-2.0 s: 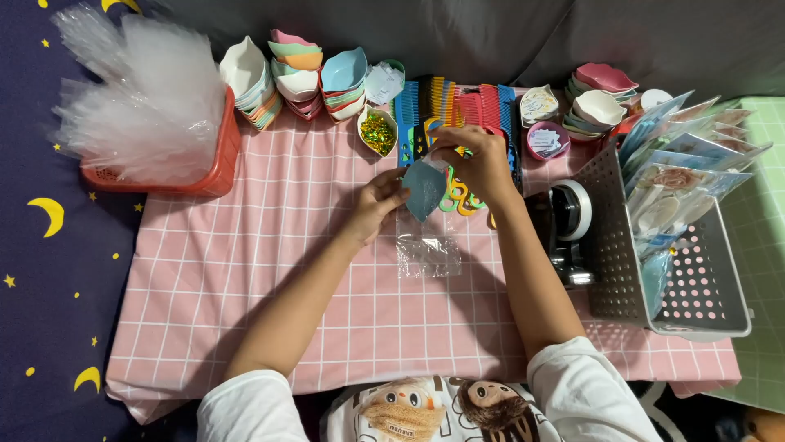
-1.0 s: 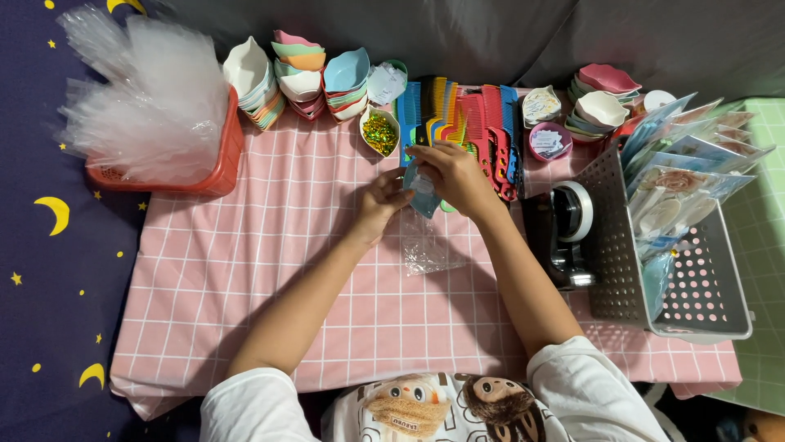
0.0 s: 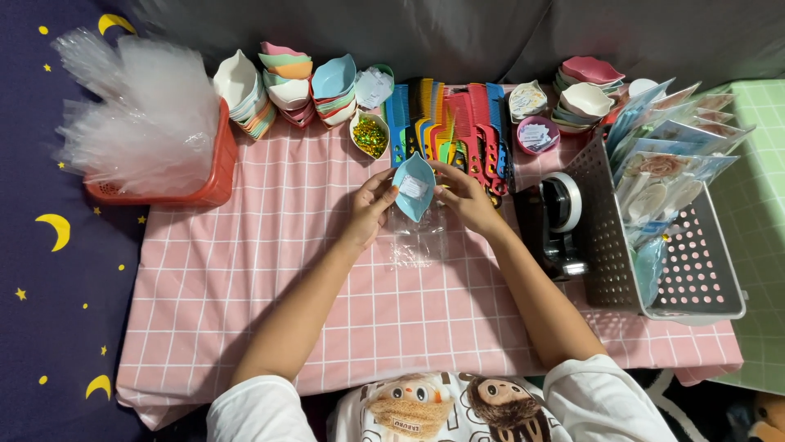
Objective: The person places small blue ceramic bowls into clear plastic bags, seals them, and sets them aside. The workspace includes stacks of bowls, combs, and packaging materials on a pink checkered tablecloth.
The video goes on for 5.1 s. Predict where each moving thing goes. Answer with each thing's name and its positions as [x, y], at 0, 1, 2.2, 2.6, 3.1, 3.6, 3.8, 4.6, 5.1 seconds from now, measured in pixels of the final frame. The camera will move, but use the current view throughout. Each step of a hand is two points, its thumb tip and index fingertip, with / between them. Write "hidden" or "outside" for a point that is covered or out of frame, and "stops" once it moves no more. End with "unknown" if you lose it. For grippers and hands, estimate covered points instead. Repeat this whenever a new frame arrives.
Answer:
light blue leaf-shaped bowl: [413, 188] [418, 198] [422, 195] [419, 203] [413, 204] [414, 198] [427, 190] [438, 193] [436, 194]
clear plastic bag: [415, 221] [414, 216] [417, 202] [416, 203] [415, 201] [415, 196] [425, 191] [438, 191] [436, 191]
small white paper label: [412, 188] [415, 198] [419, 195] [415, 202] [412, 203] [412, 198] [427, 190] [438, 190] [437, 195]
left hand: [397, 186]/[396, 167] [388, 177]/[399, 167] [409, 190]/[411, 172] [407, 193]/[412, 176] [404, 191]/[407, 173] [405, 193]/[402, 170] [395, 185]/[397, 167] [449, 159]/[445, 153] [442, 155]/[440, 152]
right hand: [434, 187]/[426, 159] [438, 193]/[431, 160] [443, 176]/[439, 165] [438, 178]/[434, 174] [450, 169]/[449, 171] [424, 185]/[424, 173] [445, 173]/[442, 164] stops

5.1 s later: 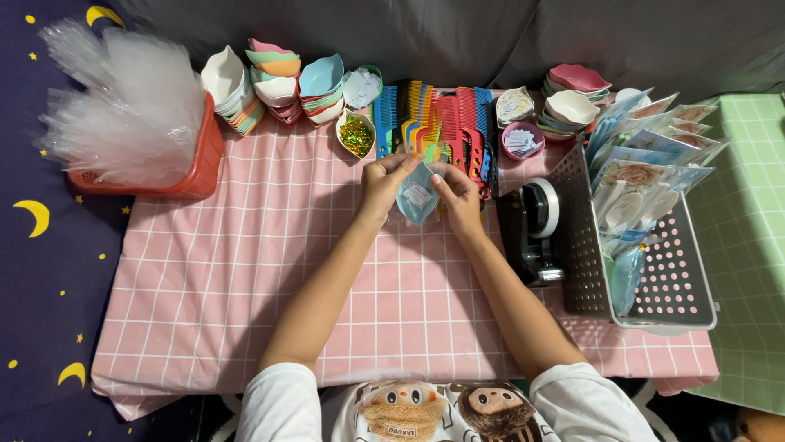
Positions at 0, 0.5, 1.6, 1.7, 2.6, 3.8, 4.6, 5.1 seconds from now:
light blue leaf-shaped bowl: [417, 194] [420, 197] [426, 207] stops
clear plastic bag: [417, 192] [420, 194] [426, 204] stops
left hand: [423, 155]/[423, 153] [418, 159]/[421, 148] [435, 174]/[429, 163] [433, 171]/[428, 164] [439, 176]/[438, 172] [430, 182]/[436, 170] stops
right hand: [431, 174]/[427, 164] [435, 172]/[434, 169] [444, 160]/[428, 175] [441, 166]/[425, 171] [446, 173]/[429, 169] [443, 177]/[435, 182] [429, 181]/[428, 182] [433, 183]/[435, 185]

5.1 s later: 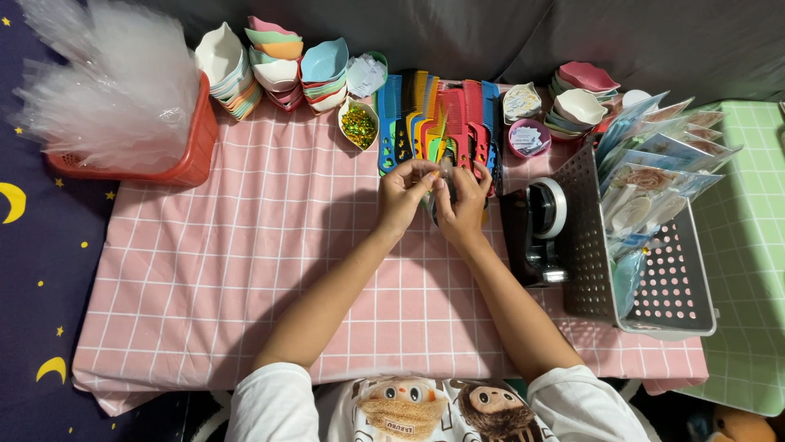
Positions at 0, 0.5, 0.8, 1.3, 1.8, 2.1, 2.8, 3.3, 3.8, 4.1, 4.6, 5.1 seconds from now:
light blue leaf-shaped bowl: [433, 209] [432, 209] [432, 208] [431, 208] [440, 231] [428, 243] [390, 256] [386, 263] [384, 261] [385, 260] [390, 232] [395, 226]
clear plastic bag: [433, 206] [436, 185] [434, 194] [431, 213] [440, 234] [428, 244] [390, 254] [386, 260] [384, 258] [385, 258] [390, 231] [395, 223]
small white paper label: hidden hidden hidden hidden [441, 241] [429, 255] [387, 268] [382, 273] [380, 272] [380, 270] [388, 245] hidden
gold twist tie: hidden hidden hidden hidden hidden hidden hidden hidden [359, 110] [356, 114] [382, 153] [406, 193]
left hand: [437, 173]/[439, 165] [435, 171]/[438, 161] [431, 172]/[432, 162] [443, 177]/[446, 179] [440, 206]/[441, 206] [431, 209]/[433, 203] [390, 227]/[399, 230] [390, 233]/[399, 237] [388, 234]/[399, 236] [390, 230]/[400, 234] [384, 195]/[391, 197] [395, 199]/[399, 198]
right hand: [438, 180]/[439, 182] [436, 178]/[438, 191] [422, 186]/[434, 195] [439, 175]/[425, 169] [438, 187]/[421, 189] [426, 194]/[418, 196] [383, 145]/[381, 140] [371, 136]/[372, 134] [366, 123]/[366, 120] [365, 122]/[359, 114] [390, 156]/[381, 148] [404, 192]/[402, 184]

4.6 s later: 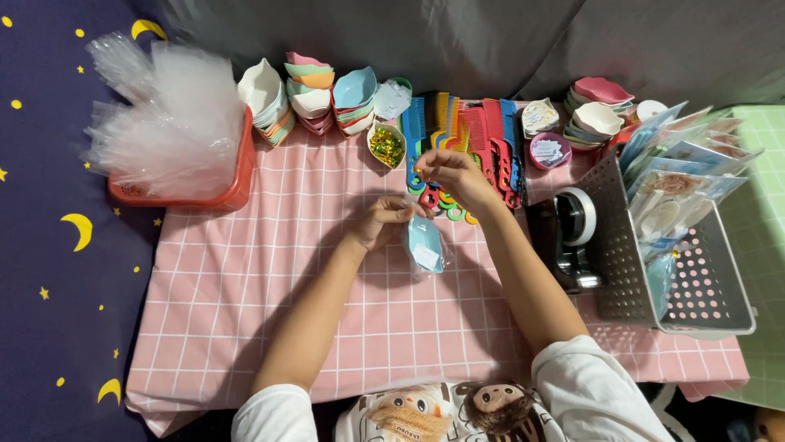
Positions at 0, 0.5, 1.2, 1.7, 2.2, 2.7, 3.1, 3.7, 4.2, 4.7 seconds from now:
light blue leaf-shaped bowl: [426, 244] [430, 238] [442, 238] [442, 239] [444, 238] [440, 231] [443, 234] [446, 223] stops
clear plastic bag: [426, 243] [430, 236] [442, 235] [442, 237] [444, 236] [440, 230] [443, 233] [446, 223] stops
gold twist tie: [416, 171] [439, 207] [449, 195] [453, 194] [454, 197] [441, 194] [446, 198] [446, 190] hidden hidden
left hand: [419, 209]/[425, 211] [430, 212]/[433, 212] [457, 204]/[459, 206] [455, 207]/[458, 209] [456, 205]/[457, 208] [438, 197]/[440, 197] [447, 203]/[447, 203] [449, 191]/[439, 181] [439, 189]/[428, 189] [447, 195]/[440, 192]
right hand: [424, 173]/[415, 165] [438, 206]/[435, 199] [451, 198]/[452, 181] [450, 198]/[456, 178] [457, 188]/[463, 174] [459, 190]/[446, 190] [458, 193]/[450, 195] [451, 192]/[457, 192] [448, 195]/[443, 193] [443, 197]/[447, 189]

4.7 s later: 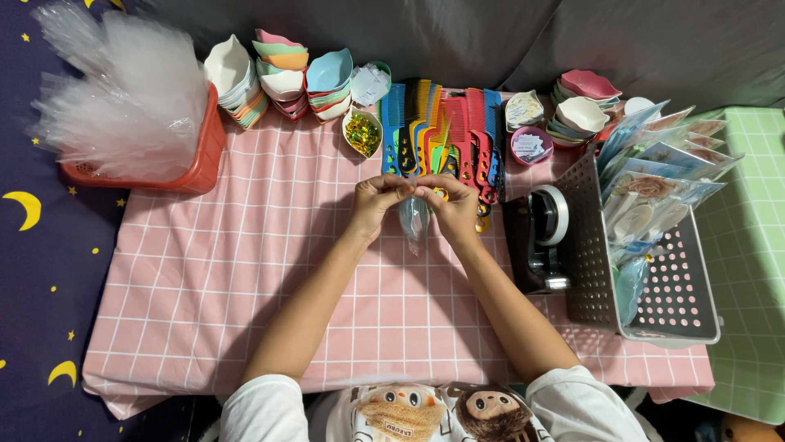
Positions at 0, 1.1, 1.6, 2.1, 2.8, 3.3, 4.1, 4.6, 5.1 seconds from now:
gold twist tie: hidden [411, 192] [420, 190] [416, 185] [416, 184] [416, 187] [424, 185] [424, 182] [432, 182]
left hand: [416, 187]/[410, 184] [415, 198]/[398, 178] [414, 190]/[414, 176] [413, 186]/[412, 180] [414, 188]/[415, 186] [412, 188]/[414, 185] [418, 194]/[425, 188] stops
right hand: [411, 190]/[415, 181] [408, 202]/[405, 190] [421, 192]/[418, 188] [417, 186]/[418, 183] [416, 185]/[416, 180] [415, 191]/[417, 189] [425, 183]/[429, 179] [424, 183]/[428, 178] [437, 171]/[431, 166]

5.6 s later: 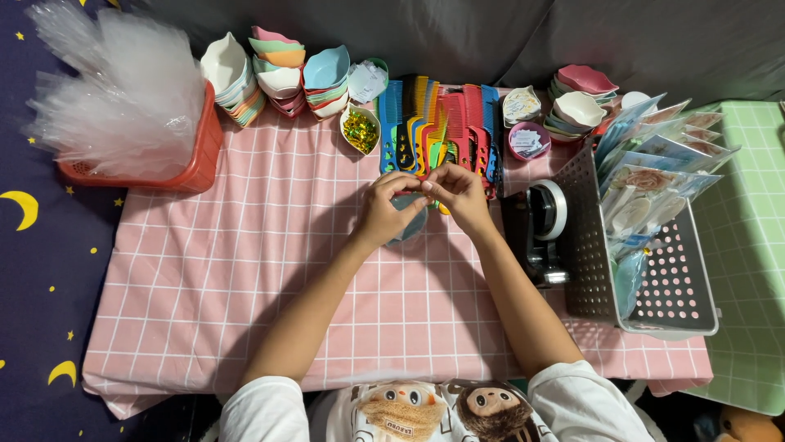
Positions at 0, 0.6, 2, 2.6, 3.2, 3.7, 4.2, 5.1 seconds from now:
light blue leaf-shaped bowl: [411, 216] [412, 213] [458, 191] [444, 193] [420, 168] [430, 175] [483, 212] [630, 279]
clear plastic bag: [411, 216] [412, 213] [458, 190] [444, 189] [419, 165] [431, 173] [483, 212] [630, 277]
small white paper label: hidden hidden [451, 202] [441, 205] [421, 183] [429, 188] [480, 219] [626, 294]
gold twist tie: [423, 183] [421, 182] hidden [450, 160] [416, 136] [431, 142] [497, 177] [640, 252]
left hand: [429, 201]/[423, 187] [419, 199]/[416, 195] [430, 197]/[429, 198] [434, 203]/[432, 179] [409, 181]/[404, 160] [416, 187]/[413, 165] [427, 214]/[435, 177] [448, 249]/[455, 202]
right hand: [421, 183]/[425, 180] [417, 177]/[425, 185] [471, 179]/[479, 163] [461, 184]/[475, 160] [459, 201]/[471, 172] [461, 199]/[467, 174] [491, 213]/[511, 179] [639, 274]/[666, 249]

